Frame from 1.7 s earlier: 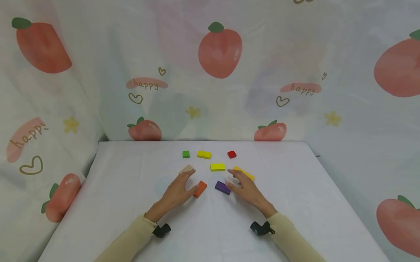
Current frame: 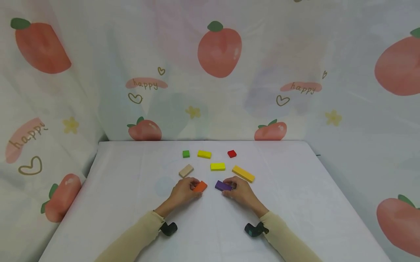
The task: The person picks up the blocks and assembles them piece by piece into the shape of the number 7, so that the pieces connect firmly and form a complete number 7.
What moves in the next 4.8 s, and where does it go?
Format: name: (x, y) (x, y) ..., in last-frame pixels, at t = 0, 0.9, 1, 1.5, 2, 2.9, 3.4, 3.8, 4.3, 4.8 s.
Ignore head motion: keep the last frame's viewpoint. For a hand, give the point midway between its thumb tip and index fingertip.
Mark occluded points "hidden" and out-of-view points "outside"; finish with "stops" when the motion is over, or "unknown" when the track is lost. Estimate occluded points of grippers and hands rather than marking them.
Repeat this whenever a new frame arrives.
orange rectangular block: (200, 188) (201, 192) (202, 192) (206, 196) (208, 198) stops
left hand: (208, 188) (209, 192) (210, 193) (214, 196) (216, 199) (215, 197) (213, 200) stops

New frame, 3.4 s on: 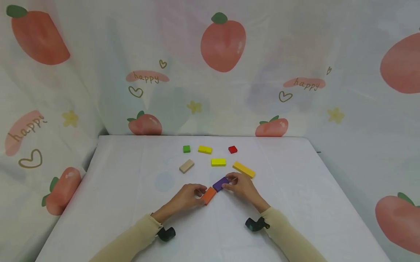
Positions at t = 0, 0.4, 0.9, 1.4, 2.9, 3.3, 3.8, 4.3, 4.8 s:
left hand: (213, 196) (215, 196) (215, 196) (216, 196) (220, 195) (221, 194) (221, 192) stops

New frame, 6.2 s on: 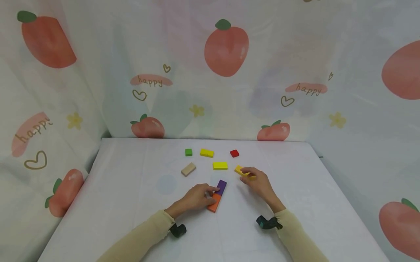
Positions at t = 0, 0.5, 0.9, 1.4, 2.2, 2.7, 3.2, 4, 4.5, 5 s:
right hand: (248, 173) (250, 168) (243, 163) (240, 162) (240, 164) (238, 162) (235, 164) (234, 167) (237, 165) (240, 165)

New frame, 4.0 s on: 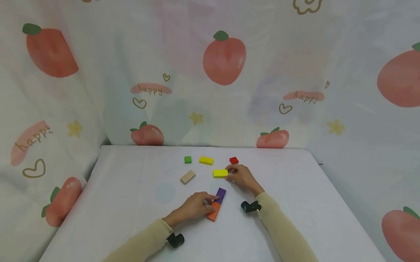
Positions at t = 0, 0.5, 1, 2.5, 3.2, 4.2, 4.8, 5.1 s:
bright yellow rectangular block: (220, 173) (223, 173) (227, 173) (230, 175) (228, 178) (226, 181) stops

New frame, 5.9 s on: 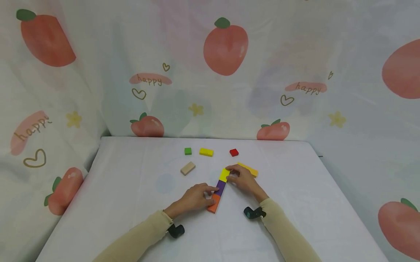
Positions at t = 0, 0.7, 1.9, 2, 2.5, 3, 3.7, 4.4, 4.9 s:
right hand: (234, 173) (233, 174) (233, 175) (232, 175) (232, 175) (233, 175) (245, 168) (253, 163) (256, 165)

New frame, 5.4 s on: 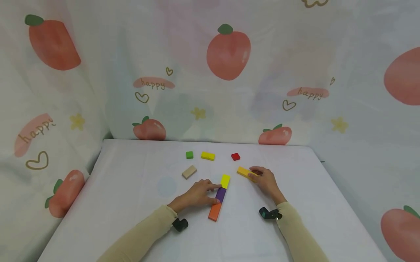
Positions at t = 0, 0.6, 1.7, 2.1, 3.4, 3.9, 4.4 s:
long golden-yellow block: (248, 174) (248, 174) (248, 178) (248, 177) (242, 172) (239, 171) (237, 169)
right hand: (257, 171) (256, 172) (256, 174) (255, 173) (250, 166) (247, 165) (247, 163)

